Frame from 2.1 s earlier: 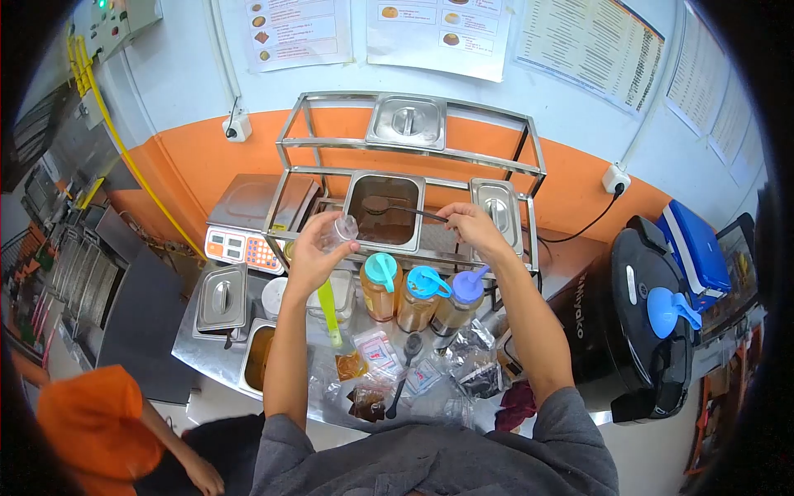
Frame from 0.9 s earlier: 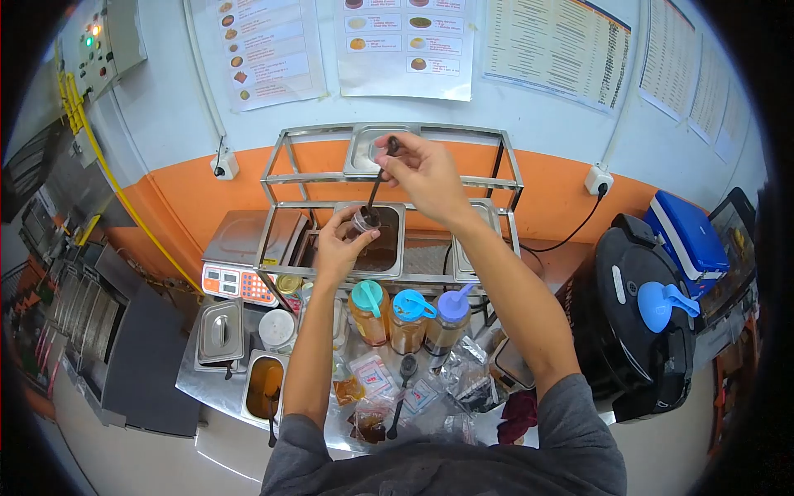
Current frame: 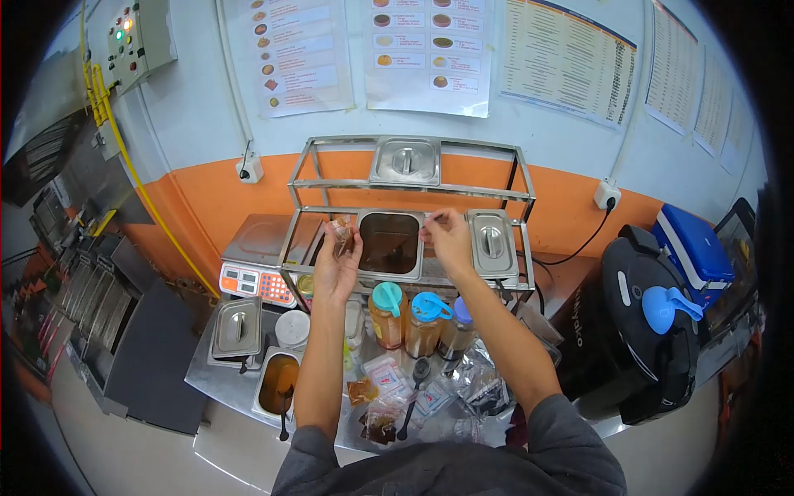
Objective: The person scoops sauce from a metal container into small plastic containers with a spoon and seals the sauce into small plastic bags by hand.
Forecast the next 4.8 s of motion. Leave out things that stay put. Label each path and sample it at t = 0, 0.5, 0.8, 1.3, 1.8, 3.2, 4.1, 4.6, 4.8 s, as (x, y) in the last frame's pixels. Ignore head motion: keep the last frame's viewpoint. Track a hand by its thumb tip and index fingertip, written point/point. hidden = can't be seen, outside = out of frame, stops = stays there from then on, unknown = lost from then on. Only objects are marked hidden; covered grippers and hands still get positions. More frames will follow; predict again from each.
long black spoon: (411, 244) (404, 275) stops
small clear zip bag: (341, 236) (390, 320) (443, 397) (499, 428) (522, 423) (448, 431) (446, 419) (439, 417) (442, 413)
left hand: (325, 227)/(341, 221) (365, 310)/(390, 307) (432, 386)/(444, 388) (500, 415)/(503, 423) (527, 411)/(527, 420) (448, 429)/(454, 421) (436, 421)/(437, 420) (430, 416)/(429, 415) (429, 415)/(428, 414)
right hand: (427, 220)/(429, 219) (441, 334)/(443, 325) (481, 421)/(485, 414) (531, 434)/(536, 428) (531, 436)/(533, 422) (460, 434)/(454, 431) (456, 418)/(453, 415) stops

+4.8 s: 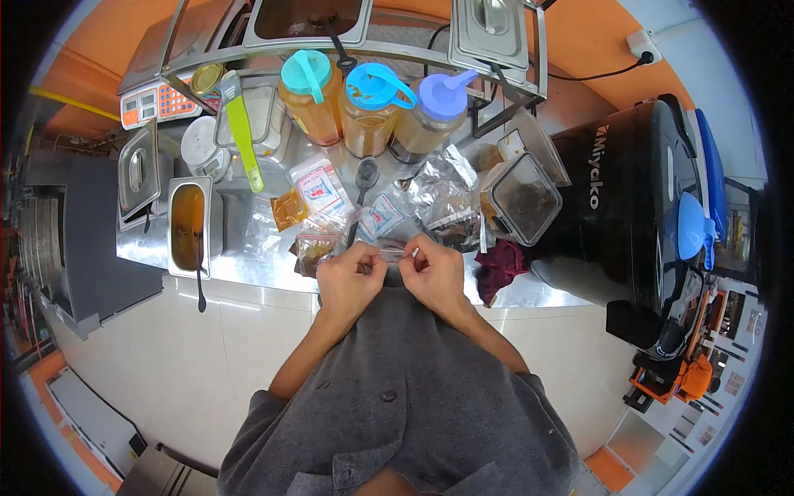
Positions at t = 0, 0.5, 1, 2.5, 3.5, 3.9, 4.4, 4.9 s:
small clear zip bag: (392, 254) (397, 258) (396, 253) (401, 252) (398, 260) (393, 267) (357, 279) (326, 255)
left hand: (375, 257)/(373, 255) (377, 261)/(376, 253) (386, 249)/(381, 228) (385, 253)/(385, 247) (389, 258)/(391, 255) (384, 271)/(383, 264) (346, 281)/(343, 277) (314, 248)/(311, 248)
right hand: (406, 258)/(411, 252) (415, 255)/(414, 252) (408, 256)/(401, 248) (422, 253)/(421, 243) (400, 268)/(399, 258) (395, 270)/(397, 267) (364, 292)/(386, 286) (387, 264)/(387, 250)

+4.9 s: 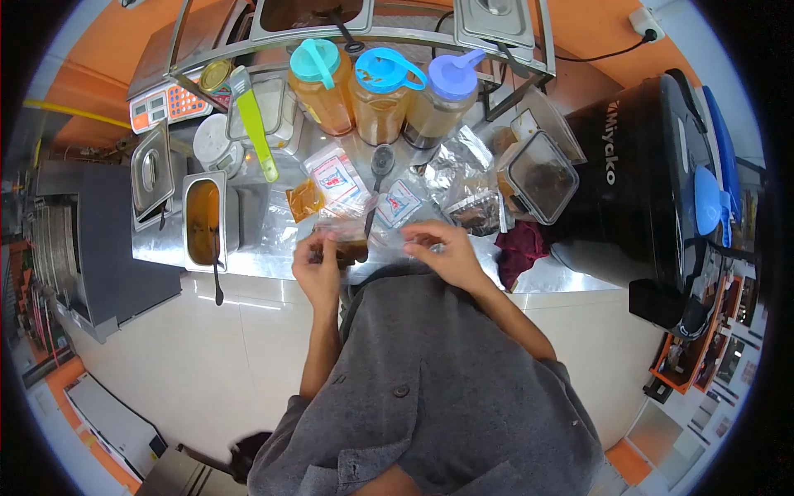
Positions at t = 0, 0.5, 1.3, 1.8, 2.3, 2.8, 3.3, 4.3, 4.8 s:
small clear zip bag: hidden (441, 247) (451, 250) (430, 251) (416, 236) (417, 226) (375, 205) (363, 202) (349, 196)
left hand: (332, 236)/(328, 237) (346, 233)/(333, 223) (386, 304)/(399, 274) (425, 263)/(420, 246) (413, 245)/(411, 236) (411, 244)/(405, 244) (369, 198)/(362, 196) (331, 201)/(345, 188) (340, 202)/(349, 210)
right hand: (406, 249)/(405, 235) (439, 267)/(440, 253) (460, 255)/(466, 244) (423, 241)/(434, 243) (419, 241)/(426, 241) (421, 234)/(430, 240) (390, 198)/(397, 194) (380, 185)/(371, 188) (362, 199)/(368, 188)

